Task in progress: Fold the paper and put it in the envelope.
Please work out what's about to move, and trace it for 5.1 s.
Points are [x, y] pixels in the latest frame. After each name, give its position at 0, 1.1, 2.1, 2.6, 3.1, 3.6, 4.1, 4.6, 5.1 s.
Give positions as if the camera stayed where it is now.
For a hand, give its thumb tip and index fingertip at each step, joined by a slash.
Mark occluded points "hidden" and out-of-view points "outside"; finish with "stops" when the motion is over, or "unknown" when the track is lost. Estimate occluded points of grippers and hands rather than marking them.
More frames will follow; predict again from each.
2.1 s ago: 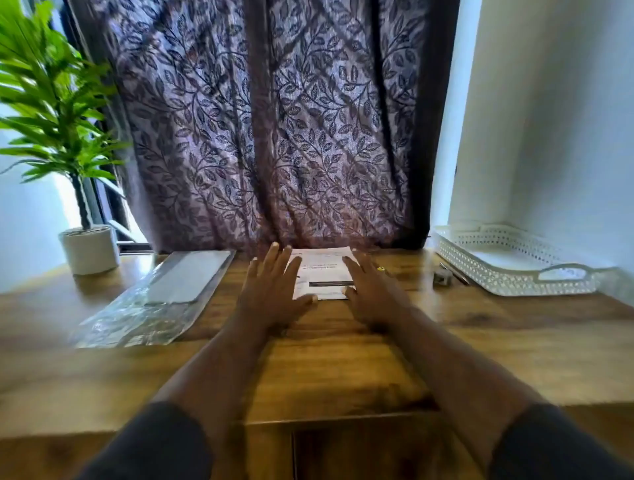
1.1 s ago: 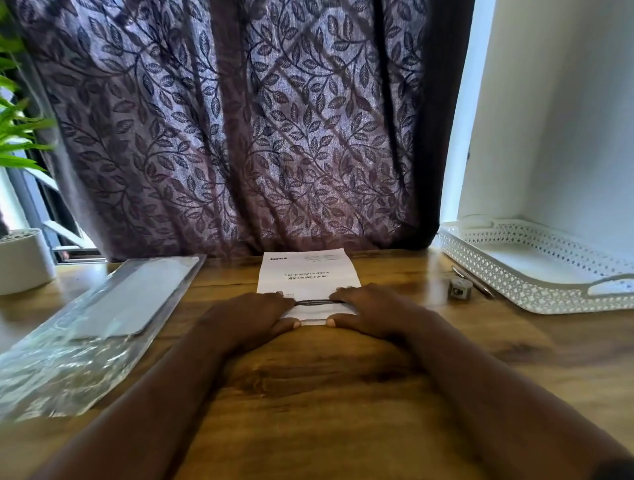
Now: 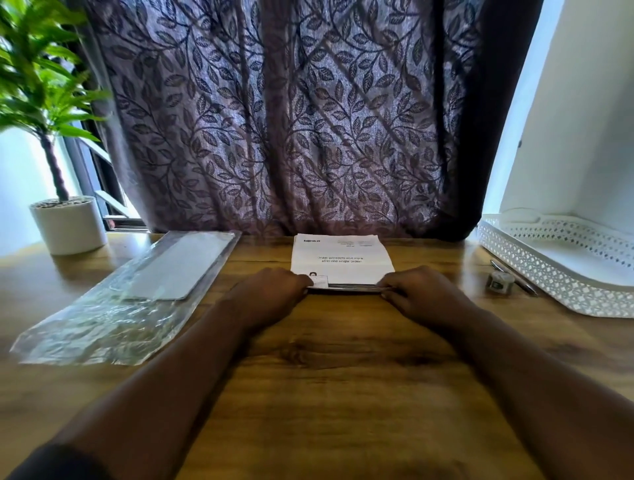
white Blinkit printed sheet: [342, 261] [356, 337] [356, 340] [359, 338] [359, 315] [348, 309] [347, 327] stops
left hand: [308, 290]/[315, 283] [294, 276]/[275, 256] [319, 296]/[285, 257] [317, 300]/[288, 258] [292, 251]/[293, 241] [288, 247]/[290, 247] [275, 240]/[293, 246] [302, 254]/[305, 259] [303, 251]/[307, 249]
right hand: [383, 292]/[378, 290] [420, 303]/[408, 305] [408, 274]/[413, 287] [393, 278]/[399, 274] [407, 241]/[402, 241] [393, 254]/[386, 244] [406, 245]/[387, 252] [378, 246]/[373, 242] [362, 253]/[366, 267]

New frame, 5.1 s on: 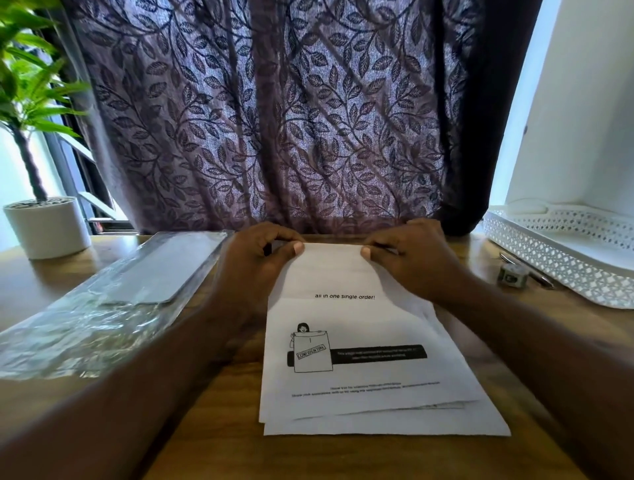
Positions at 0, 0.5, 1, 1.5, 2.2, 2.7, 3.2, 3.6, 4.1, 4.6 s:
white Blinkit printed sheet: [352, 325] [348, 322] [328, 324] [355, 300] [341, 293] [348, 293] [343, 290] [343, 292] [341, 301] [341, 300]
left hand: [299, 244]/[302, 242] [292, 242]/[295, 243] [329, 242]/[335, 240] [276, 239]/[283, 245] [282, 250]/[290, 246] [278, 260]/[286, 254] [289, 262]/[292, 252] [310, 243]/[312, 241] [305, 245]/[307, 245] [297, 251]/[297, 253]
right hand: [363, 245]/[369, 261] [395, 249]/[395, 251] [361, 241]/[365, 240] [406, 230]/[410, 230] [402, 240]/[403, 228] [406, 252]/[395, 249] [394, 261]/[390, 242] [360, 236]/[352, 224] [361, 248]/[357, 254] [390, 257]/[387, 263]

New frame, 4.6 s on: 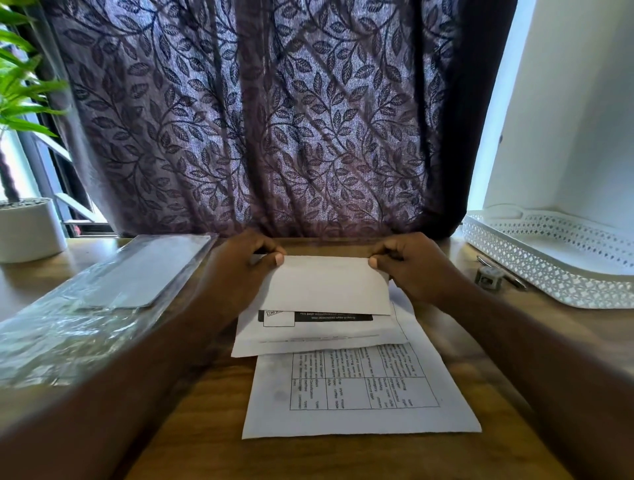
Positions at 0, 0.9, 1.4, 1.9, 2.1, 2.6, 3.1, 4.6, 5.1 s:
white Blinkit printed sheet: [323, 303] [318, 296] [325, 292] [327, 278] [328, 277] [315, 244] [327, 237] [351, 224] [330, 232]
left hand: [280, 254]/[280, 256] [279, 247]/[282, 248] [263, 246]/[271, 249] [268, 244]/[275, 243] [277, 262]/[284, 254] [267, 252]/[274, 242] [242, 220]/[279, 234] [301, 248]/[308, 237] [286, 250]/[293, 245]
right hand: [371, 260]/[368, 266] [366, 248]/[364, 250] [381, 246]/[377, 250] [383, 254]/[381, 254] [384, 251]/[384, 252] [369, 288]/[357, 267] [376, 247]/[370, 241] [380, 219]/[359, 220] [396, 223]/[377, 226]

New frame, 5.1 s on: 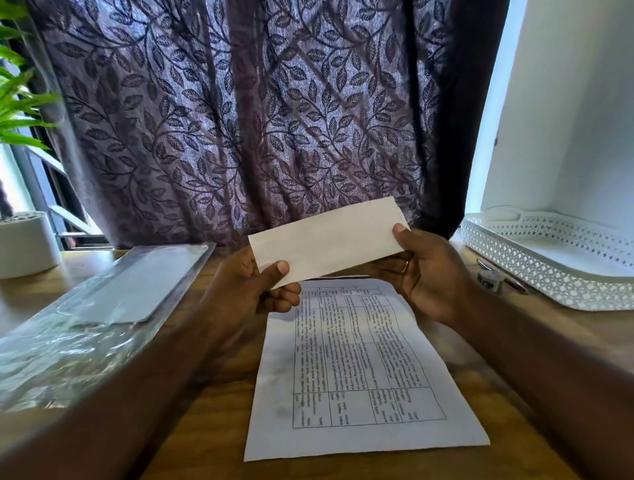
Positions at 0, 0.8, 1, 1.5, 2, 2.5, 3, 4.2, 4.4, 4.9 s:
white Blinkit printed sheet: [330, 241] [290, 236] [308, 234] [326, 248] [338, 304] [341, 301] [376, 301] stops
left hand: [285, 260]/[292, 255] [290, 248]/[288, 232] [259, 237]/[266, 229] [255, 247]/[254, 236] [292, 317]/[294, 279] [298, 313]/[290, 293] [254, 300]/[254, 285] [9, 375]/outside [19, 367]/outside [19, 360]/outside
right hand: [396, 229]/[377, 232] [339, 264]/[331, 251] [353, 259]/[344, 249] [373, 263]/[364, 253] [383, 307]/[383, 301] [381, 308]/[386, 285] [268, 309]/[268, 299] [41, 375]/[71, 312] [47, 379]/[88, 301] [58, 313]/[66, 300]

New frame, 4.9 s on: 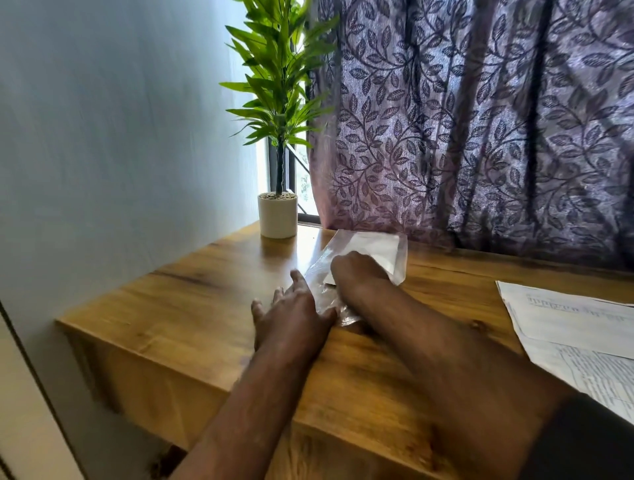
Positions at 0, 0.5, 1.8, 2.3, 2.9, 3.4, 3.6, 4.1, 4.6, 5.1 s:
white envelope: [369, 251] [349, 258] [582, 252] [531, 311] [545, 309] [546, 317] [551, 318] [543, 308] [544, 285] [543, 276]
left hand: [337, 300]/[293, 260] [338, 290]/[288, 255] [544, 245]/[546, 252] [578, 285]/[578, 275] [550, 257]/[551, 268] [575, 270]/[569, 275] [583, 270]/[580, 273] [583, 258]/[574, 262] outside/[604, 237] [580, 325]/[621, 241]
right hand: [349, 273]/[344, 265] [323, 275]/[326, 273] outside [627, 281]/outside outside outside outside outside/[628, 295] outside outside

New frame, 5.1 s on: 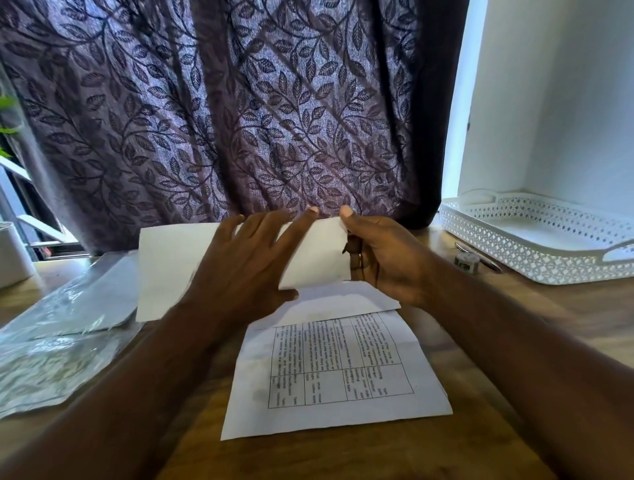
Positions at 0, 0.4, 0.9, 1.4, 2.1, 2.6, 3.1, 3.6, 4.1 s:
white Blinkit printed sheet: [327, 303] [328, 294] [330, 291] [380, 182] [351, 233] hidden hidden hidden hidden
white envelope: [246, 265] [221, 276] [217, 273] [204, 264] [249, 268] [248, 277] [265, 272] [296, 263] [310, 326]
left hand: [296, 300]/[302, 214] [279, 302]/[270, 211] [275, 304]/[260, 209] [271, 283]/[233, 197] [311, 307]/[294, 211] [303, 297]/[301, 217] [334, 318]/[304, 208] [254, 234]/[239, 215] [305, 281]/[307, 274]
right hand: [341, 212]/[319, 232] [362, 294]/[372, 276] [367, 289]/[376, 280] [436, 184]/[434, 181] [344, 236]/[348, 233] [346, 267]/[329, 273] [325, 239]/[326, 228] [358, 232]/[365, 218] [364, 236]/[369, 231]

